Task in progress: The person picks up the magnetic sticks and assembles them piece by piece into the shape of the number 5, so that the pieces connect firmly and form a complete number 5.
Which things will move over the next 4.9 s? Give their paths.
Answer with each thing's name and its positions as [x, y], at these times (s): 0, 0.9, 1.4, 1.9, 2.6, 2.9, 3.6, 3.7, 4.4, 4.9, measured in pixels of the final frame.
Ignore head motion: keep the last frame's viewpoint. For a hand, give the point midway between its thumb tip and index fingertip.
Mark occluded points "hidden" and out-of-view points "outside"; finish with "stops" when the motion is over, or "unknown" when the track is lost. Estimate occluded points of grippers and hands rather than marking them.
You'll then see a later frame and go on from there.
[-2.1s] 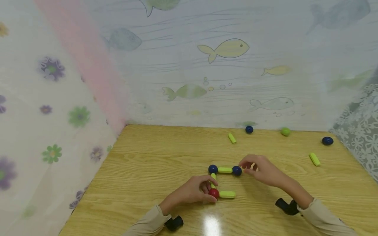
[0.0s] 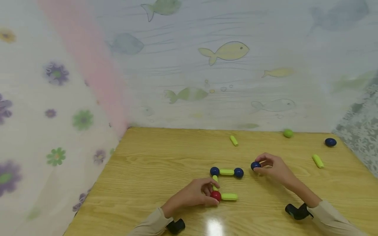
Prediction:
dark blue magnetic ball: [256, 167] [242, 196] stops
yellow-green magnetic stick: [234, 140] [234, 140] [234, 140] [234, 140] [234, 140] [234, 140] [234, 140] [234, 140] [246, 152] [258, 172]
right hand: [252, 165] [238, 195] [238, 197] [238, 196] [243, 156] [239, 143] [232, 140] [232, 140] [243, 150] [255, 169]

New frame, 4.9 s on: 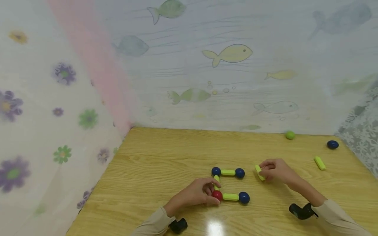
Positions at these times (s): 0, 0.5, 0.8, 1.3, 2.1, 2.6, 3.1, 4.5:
magnetic stick and ball assembly: [217, 182] [217, 182] [216, 181] [218, 177] [218, 176] [218, 173] stops
dark blue magnetic ball: [244, 197] [244, 197] [244, 194] [245, 191] [244, 189] [245, 185] stops
yellow-green magnetic stick: [260, 172] [262, 189] [260, 199] [250, 206] [247, 203] [247, 199] stops
left hand: [218, 195] [218, 195] [218, 193] [220, 189] [220, 187] [220, 184] stops
right hand: [256, 170] [259, 185] [258, 194] [249, 202] [244, 200] [245, 197] [245, 196] [264, 187]

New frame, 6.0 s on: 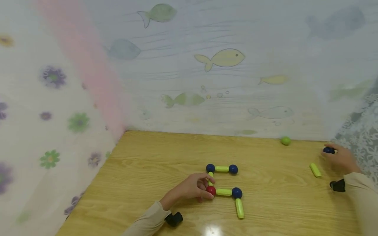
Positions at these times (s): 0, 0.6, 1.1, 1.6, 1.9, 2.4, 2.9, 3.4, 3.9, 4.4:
dark blue magnetic ball: [329, 151] [333, 160] [324, 174] [293, 189] [271, 201] [249, 223] [244, 223] stops
right hand: [322, 148] [328, 158] [319, 171] [292, 186] [269, 198] [246, 221] [237, 221] [232, 222] stops

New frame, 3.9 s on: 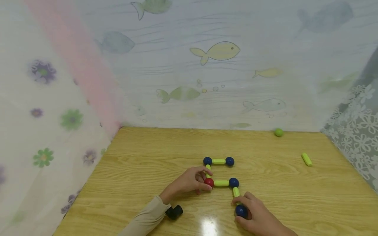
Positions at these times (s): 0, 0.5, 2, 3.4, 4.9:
yellow-green magnetic stick: [307, 159] [307, 159] [307, 159] [287, 169] [230, 204]
right hand: [229, 211] [230, 210] [265, 179] [284, 170] [228, 207]

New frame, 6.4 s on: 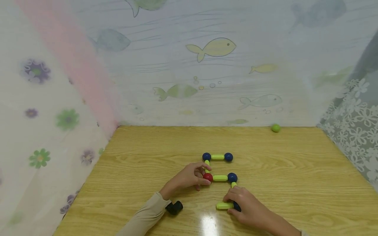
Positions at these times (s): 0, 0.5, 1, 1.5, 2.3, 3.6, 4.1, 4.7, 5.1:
green magnetic ball: [275, 128] [275, 128] [275, 128] [275, 128] [275, 128] [277, 136] [271, 147] [258, 156] [239, 173]
right hand: [223, 207] [222, 207] [222, 207] [224, 204] [261, 145] [271, 135] [266, 145] [254, 156] [236, 172]

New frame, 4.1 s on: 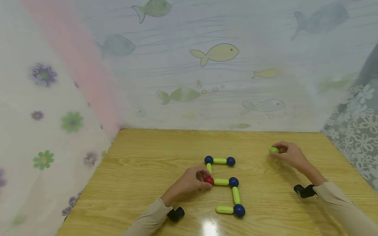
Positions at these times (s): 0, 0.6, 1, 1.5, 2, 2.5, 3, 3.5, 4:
green magnetic ball: [274, 151] [261, 161] [243, 178] [222, 197] [212, 206] [211, 207] [211, 207] [211, 209] [212, 210]
right hand: [269, 150] [257, 161] [239, 177] [219, 196] [208, 206] [207, 208] [209, 208] stops

